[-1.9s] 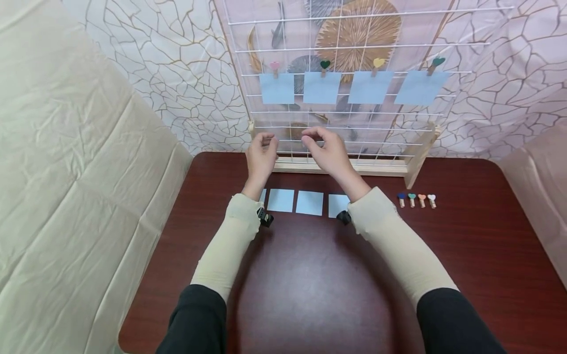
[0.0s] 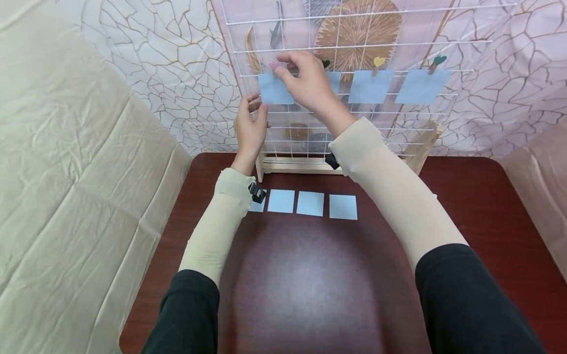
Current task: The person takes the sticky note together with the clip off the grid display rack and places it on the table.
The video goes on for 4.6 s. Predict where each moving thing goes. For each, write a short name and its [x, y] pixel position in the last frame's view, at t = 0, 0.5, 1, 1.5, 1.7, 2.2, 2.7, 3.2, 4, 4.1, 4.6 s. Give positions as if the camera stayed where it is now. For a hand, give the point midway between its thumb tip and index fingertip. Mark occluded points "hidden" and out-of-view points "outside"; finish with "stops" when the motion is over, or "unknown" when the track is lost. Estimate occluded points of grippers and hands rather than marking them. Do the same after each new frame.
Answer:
light blue sticky note: [276, 89] [276, 89] [275, 90] [273, 89] [273, 89] [271, 89] [271, 92] [269, 101] [269, 118] [269, 119] [266, 127]
pink heart clip: [275, 68] [274, 68] [273, 68] [273, 68] [273, 67] [274, 66] [280, 74] [286, 88] [304, 104] [307, 106] [314, 112]
left hand: [268, 100] [268, 95] [270, 94] [269, 94] [269, 94] [268, 96] [265, 98] [262, 109] [261, 125] [261, 126] [259, 133]
right hand: [282, 63] [278, 63] [277, 65] [277, 66] [278, 65] [278, 64] [284, 71] [290, 86] [308, 101] [311, 102] [317, 109]

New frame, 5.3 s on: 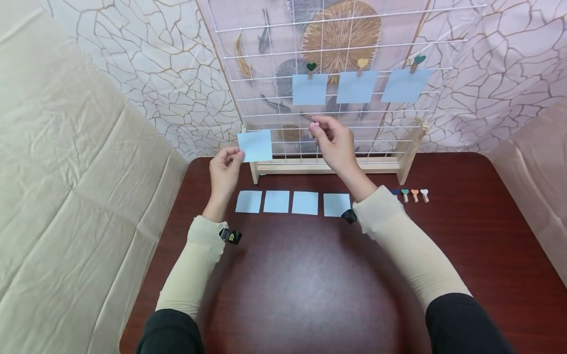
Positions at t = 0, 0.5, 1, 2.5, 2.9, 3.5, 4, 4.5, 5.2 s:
light blue sticky note: [255, 146] [252, 156] [252, 167] [244, 192] [244, 201] [242, 209] [244, 216] [243, 221] [244, 226]
pink heart clip: [314, 127] [325, 140] [337, 153] [369, 177] [378, 185] [383, 191] [390, 195] [397, 202] [396, 206]
left hand: [248, 151] [246, 162] [246, 171] [238, 195] [239, 203] [237, 212] [239, 218] [238, 224] [237, 227]
right hand: [317, 123] [328, 136] [341, 147] [375, 172] [383, 180] [387, 187] [395, 191] [400, 196] [398, 202]

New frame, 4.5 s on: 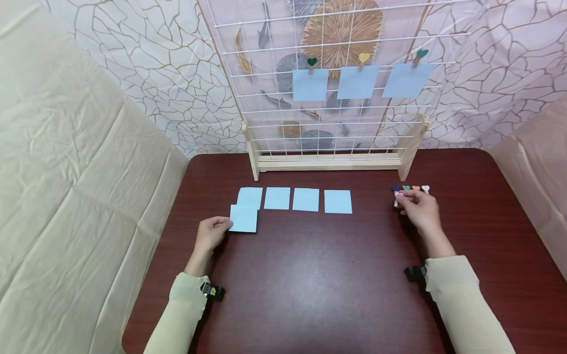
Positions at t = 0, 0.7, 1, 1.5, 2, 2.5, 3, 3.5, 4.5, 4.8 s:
left hand: [238, 221] [238, 224] [238, 224] [238, 224] [238, 224] [238, 223] [241, 219] [253, 205] [272, 184] [275, 181]
right hand: [401, 192] [399, 199] [399, 200] [398, 201] [399, 203] [399, 202] [391, 199] [375, 187] [356, 170] [351, 162]

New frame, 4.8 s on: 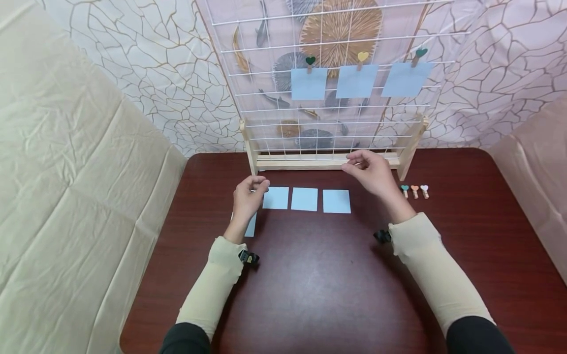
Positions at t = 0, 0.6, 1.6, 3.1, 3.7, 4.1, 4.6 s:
left hand: [273, 180] [282, 168] [282, 144] [289, 107] [294, 94] [298, 88] [300, 88]
right hand: [350, 162] [342, 147] [337, 120] [322, 65] [318, 58] [313, 58] [313, 60]

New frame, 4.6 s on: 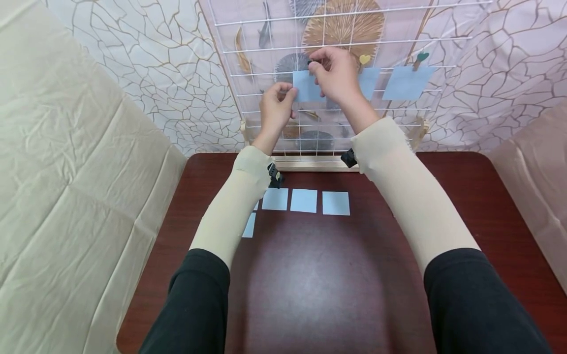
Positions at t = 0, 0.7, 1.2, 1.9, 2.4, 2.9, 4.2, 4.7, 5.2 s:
light blue sticky note: [307, 87] [307, 87] [307, 90] [301, 99] [302, 104] [304, 111] [300, 138] [297, 143] [294, 148]
dark green heart clip: [311, 64] [310, 63] [316, 65] [326, 70] [331, 79] [339, 87] [340, 112] [341, 120] [346, 129]
left hand: [301, 90] [300, 92] [298, 95] [293, 103] [294, 107] [296, 114] [291, 139] [289, 144] [286, 150]
right hand: [315, 62] [316, 61] [321, 62] [331, 70] [334, 77] [342, 83] [343, 108] [345, 117] [350, 126]

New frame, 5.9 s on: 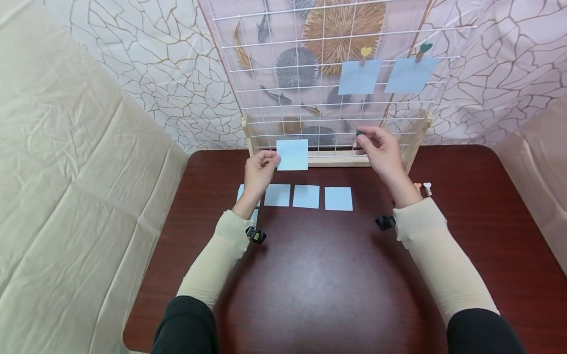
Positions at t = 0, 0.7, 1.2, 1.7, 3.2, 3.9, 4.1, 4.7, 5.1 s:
light blue sticky note: [292, 154] [290, 166] [288, 173] [286, 180] [278, 202] [276, 212] [276, 214] [275, 218] [275, 218]
dark green heart clip: [358, 137] [370, 152] [379, 162] [391, 172] [410, 193] [410, 199] stops
left hand: [285, 156] [283, 167] [283, 173] [280, 181] [273, 202] [271, 210] [271, 211] stops
right hand: [362, 134] [374, 148] [385, 158] [395, 168] [414, 189] [414, 194] stops

